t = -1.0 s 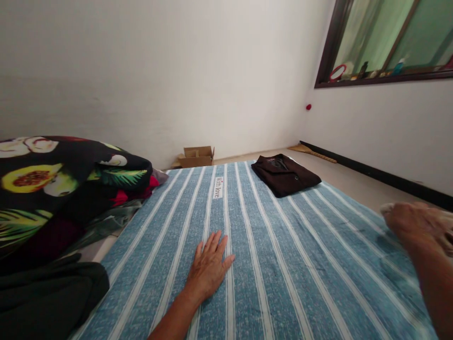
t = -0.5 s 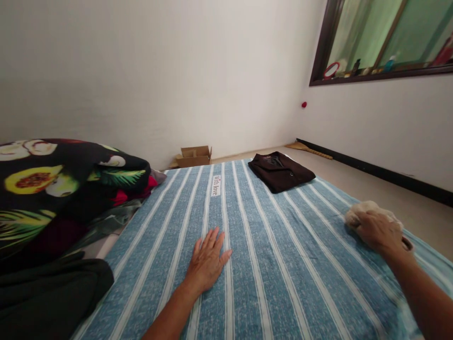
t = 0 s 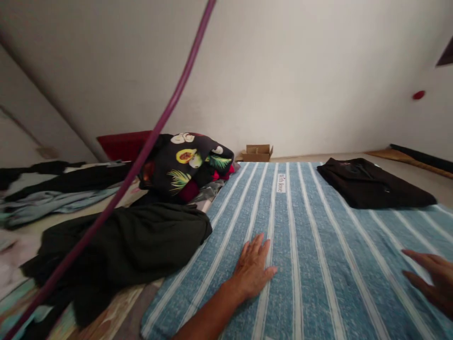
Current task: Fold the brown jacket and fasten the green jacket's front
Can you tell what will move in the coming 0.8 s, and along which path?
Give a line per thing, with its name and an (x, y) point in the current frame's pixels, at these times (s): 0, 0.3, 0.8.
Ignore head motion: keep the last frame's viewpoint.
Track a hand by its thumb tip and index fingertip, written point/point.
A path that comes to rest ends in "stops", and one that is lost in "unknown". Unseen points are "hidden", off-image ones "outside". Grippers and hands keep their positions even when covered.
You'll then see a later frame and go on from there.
left hand: (272, 269)/(268, 242) (178, 239)/(167, 221) (143, 239)/(143, 236)
right hand: (391, 272)/(383, 257) (319, 269)/(311, 258) (309, 262)/(305, 261)

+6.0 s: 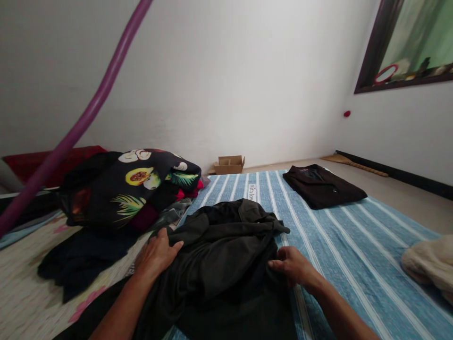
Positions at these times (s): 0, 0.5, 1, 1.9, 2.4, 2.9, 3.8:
dark green jacket: (223, 264) (219, 263) (232, 265) (250, 266) (250, 270) (223, 263) (228, 268)
right hand: (270, 264)/(276, 264) (307, 230)/(316, 236) unknown

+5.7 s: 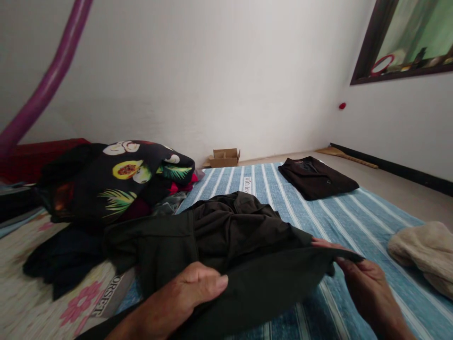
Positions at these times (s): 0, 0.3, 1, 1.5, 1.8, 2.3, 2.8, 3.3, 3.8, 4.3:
dark green jacket: (230, 253) (232, 252) (234, 252) (238, 249) (237, 247) (242, 233) (242, 249) (216, 239) (210, 241) (214, 241)
left hand: (228, 281)/(216, 304) outside (249, 213)/(250, 216) (252, 214)/(250, 215) (250, 209)/(247, 212) (286, 172)/(282, 175) (274, 209)/(267, 209) (268, 221)/(267, 222) (258, 213)/(261, 212) (271, 219)/(271, 223)
right hand: (337, 259)/(320, 248) (321, 245)/(315, 250) (276, 241)/(276, 250) (276, 241)/(275, 247) (277, 240)/(276, 247) (276, 241)/(275, 248) (287, 248)/(288, 250) (284, 241)/(280, 245) (283, 237)/(279, 245) (283, 234)/(281, 226)

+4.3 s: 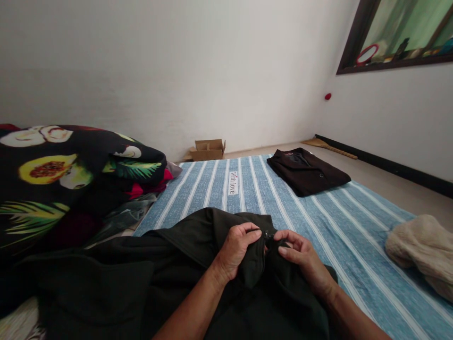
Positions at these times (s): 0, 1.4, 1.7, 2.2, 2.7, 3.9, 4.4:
dark green jacket: (185, 272) (189, 282) (190, 282) (194, 277) (190, 274) stops
left hand: (264, 231)/(264, 235) (273, 258)/(272, 259) (272, 262)/(271, 262) (279, 252)/(278, 255) (278, 246)/(277, 247) (270, 244)/(269, 249) (272, 249)/(271, 250)
right hand: (280, 251)/(276, 238) (279, 258)/(278, 264) (277, 258)/(275, 259) (279, 246)/(282, 254) (285, 256)/(277, 246) (282, 260)/(274, 262) (277, 262)/(280, 261)

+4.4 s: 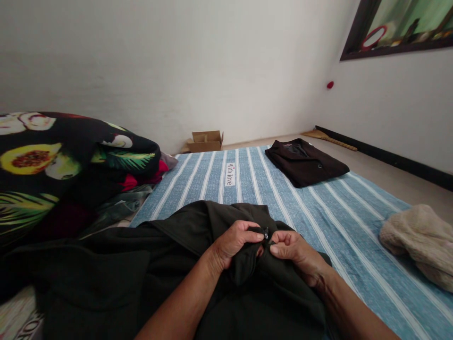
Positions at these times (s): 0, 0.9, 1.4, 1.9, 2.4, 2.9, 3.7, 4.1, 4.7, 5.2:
dark green jacket: (180, 266) (179, 266) (180, 267) (182, 265) (186, 261) (189, 261) (190, 261) (190, 259) (190, 266) (190, 268)
left hand: (266, 239)/(265, 240) (266, 244)/(267, 244) (269, 249)/(268, 249) (271, 247)/(272, 249) (272, 237)/(273, 239) (274, 239)/(273, 244) (274, 235)/(275, 233) (272, 242)/(273, 242) (277, 241)/(268, 243) (274, 235)/(276, 234)
right hand: (271, 251)/(273, 250) (271, 249)/(275, 256) (273, 246)/(279, 253) (276, 236)/(279, 246) (276, 240)/(277, 248) (275, 240)/(279, 251) (275, 234)/(279, 244) (282, 229)/(283, 241) (282, 231)/(283, 242) (278, 236)/(279, 246)

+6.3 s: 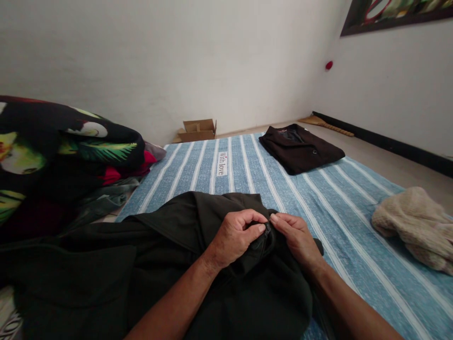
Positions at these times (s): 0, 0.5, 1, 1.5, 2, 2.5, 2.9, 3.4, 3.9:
left hand: (266, 228)/(268, 226) (269, 232)/(265, 225) (267, 236)/(267, 227) (267, 238)/(267, 228) (264, 237)/(265, 227) (266, 238)/(267, 230) (264, 238)/(265, 230) (260, 223)/(264, 213) (264, 236)/(260, 245)
right hand: (271, 217)/(273, 233) (275, 212)/(273, 234) (268, 226)/(276, 239) (271, 231)/(270, 238) (272, 236)/(267, 235) (269, 233)/(270, 238) (266, 227)/(271, 237) (270, 219)/(272, 232) (271, 220)/(272, 233)

